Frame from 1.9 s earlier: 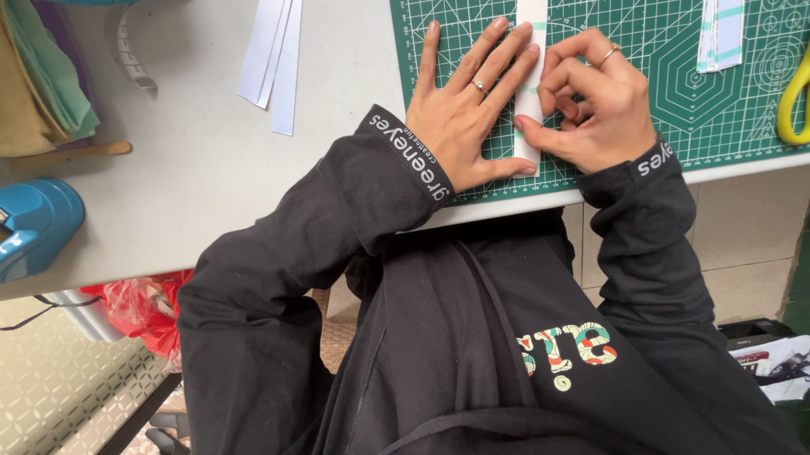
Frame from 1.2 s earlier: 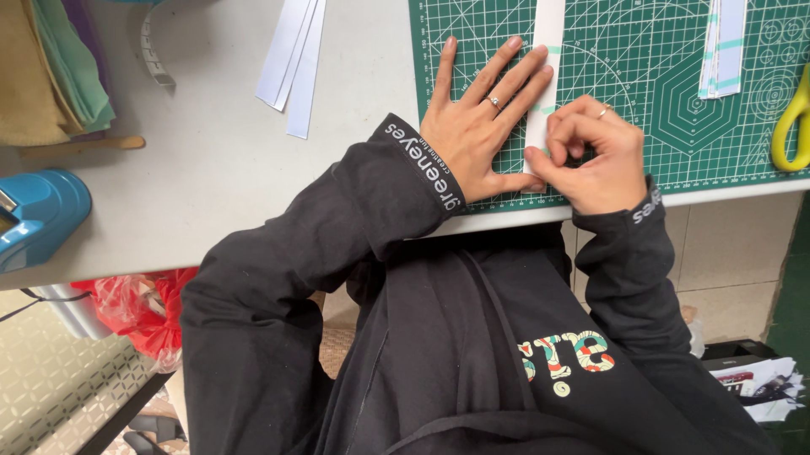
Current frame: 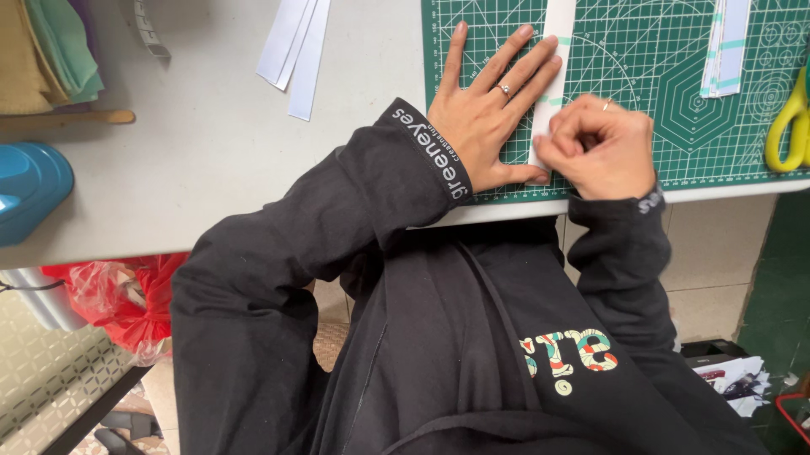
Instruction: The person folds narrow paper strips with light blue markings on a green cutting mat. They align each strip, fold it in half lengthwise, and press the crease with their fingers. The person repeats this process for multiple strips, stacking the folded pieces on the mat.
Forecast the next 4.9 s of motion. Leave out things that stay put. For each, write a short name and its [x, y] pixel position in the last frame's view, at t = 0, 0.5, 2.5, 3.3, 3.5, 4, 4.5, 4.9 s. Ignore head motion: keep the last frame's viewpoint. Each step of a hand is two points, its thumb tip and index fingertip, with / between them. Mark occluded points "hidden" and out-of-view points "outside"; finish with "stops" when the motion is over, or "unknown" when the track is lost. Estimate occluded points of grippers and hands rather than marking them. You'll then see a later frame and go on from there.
white paper strip with teal markings: [552, 86] [552, 85] [530, 83] [531, 85] [535, 87] stops
right hand: [539, 138]/[567, 155] [549, 126]/[582, 149] [551, 89]/[568, 87] [547, 103]/[545, 97] [551, 100]/[547, 94] [553, 94]/[558, 85] [549, 95]/[557, 86] [562, 81]/[568, 76]

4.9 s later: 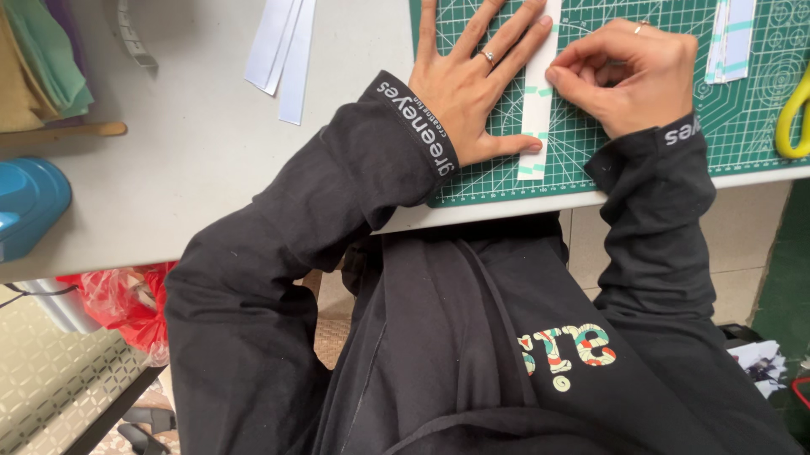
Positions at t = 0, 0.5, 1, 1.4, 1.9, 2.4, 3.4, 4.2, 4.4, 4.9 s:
right hand: [562, 69]/[569, 64] [562, 82]/[567, 75] [557, 85]/[563, 79] [560, 78]/[566, 72] [556, 75]/[563, 67] [555, 79]/[562, 71] [549, 75]/[554, 67] [545, 73]/[553, 66] [540, 74]/[549, 65] [539, 80]/[547, 69]

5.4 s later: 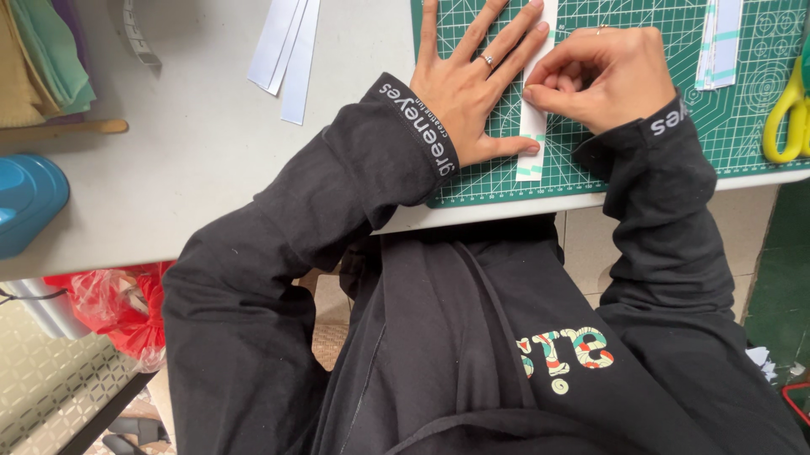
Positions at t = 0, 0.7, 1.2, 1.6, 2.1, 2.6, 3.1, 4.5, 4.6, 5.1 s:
white paper strip with teal markings: [535, 77] [537, 75] [537, 76] [540, 83] [523, 85] [514, 69] stops
left hand: [538, 151]/[543, 21] [538, 152]/[542, 21] [536, 151]/[545, 21] [528, 162]/[536, 21] [483, 107]/[538, 86] [488, 103]/[534, 75] [510, 116]/[549, 75] [504, 123]/[545, 78] stops
right hand: [533, 85]/[543, 76] [540, 73]/[548, 65] [547, 79]/[554, 71] [572, 46]/[580, 33] [572, 42]/[573, 31] [575, 59]/[581, 52] [585, 71]/[584, 66] [583, 61]/[583, 62] stops

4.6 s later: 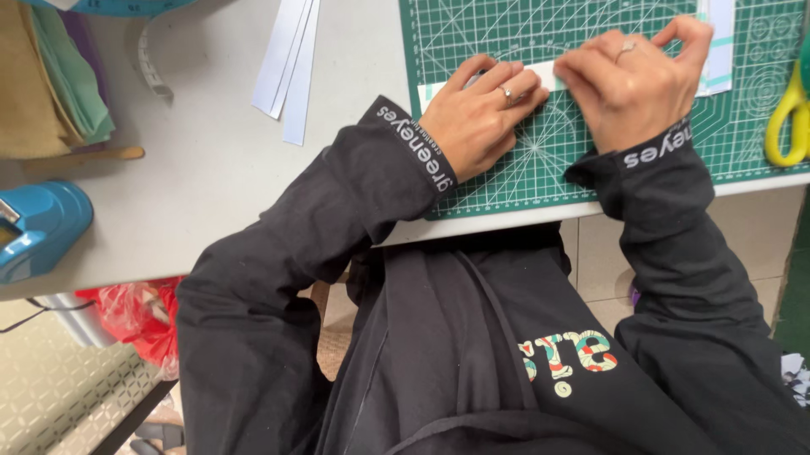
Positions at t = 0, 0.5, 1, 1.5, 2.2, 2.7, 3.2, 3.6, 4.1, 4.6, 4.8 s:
right hand: [583, 69]/[581, 71] [580, 70]/[578, 69] [592, 47]/[591, 46] [583, 63]/[580, 57] [573, 71]/[572, 58] [577, 75]/[574, 65] [582, 71]/[576, 61] [581, 74]/[572, 62] [568, 59]/[560, 51] [609, 31]/[606, 28] [590, 42]/[594, 34]

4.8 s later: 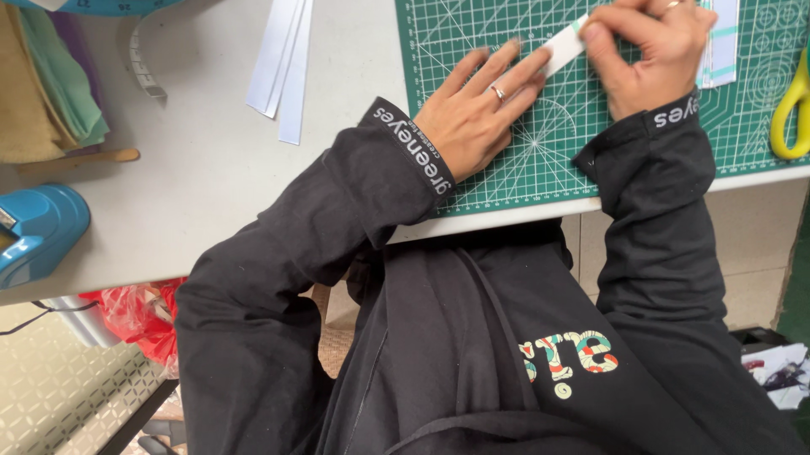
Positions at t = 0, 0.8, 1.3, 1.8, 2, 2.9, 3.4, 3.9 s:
right hand: [591, 33]/[595, 24] [608, 31]/[605, 21] [593, 34]/[593, 25] [614, 24]/[611, 14] [601, 31]/[598, 25] [604, 34]/[598, 29] [602, 42]/[593, 35] [614, 47]/[606, 43]

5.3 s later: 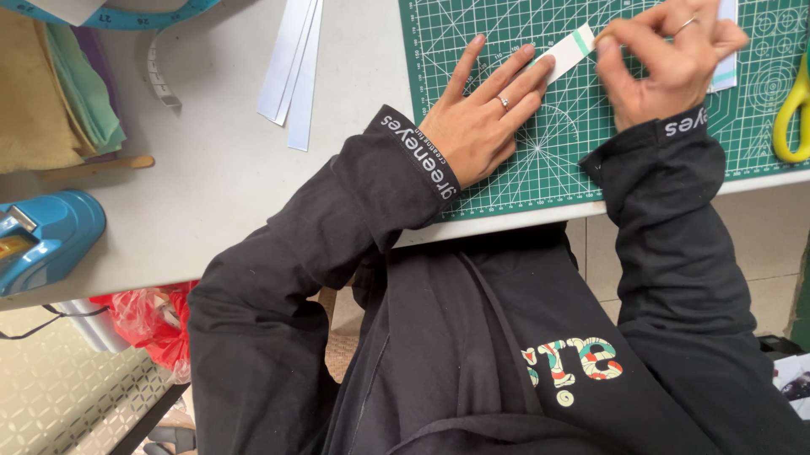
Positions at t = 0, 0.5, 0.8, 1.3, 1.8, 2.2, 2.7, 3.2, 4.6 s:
right hand: [608, 56]/[603, 45] [610, 62]/[603, 54] [609, 61]/[602, 54] [607, 56]/[603, 51] [609, 50]/[602, 44] [614, 49]/[607, 41] [604, 44]/[600, 36] [595, 42]/[590, 34] [591, 57]/[595, 32]

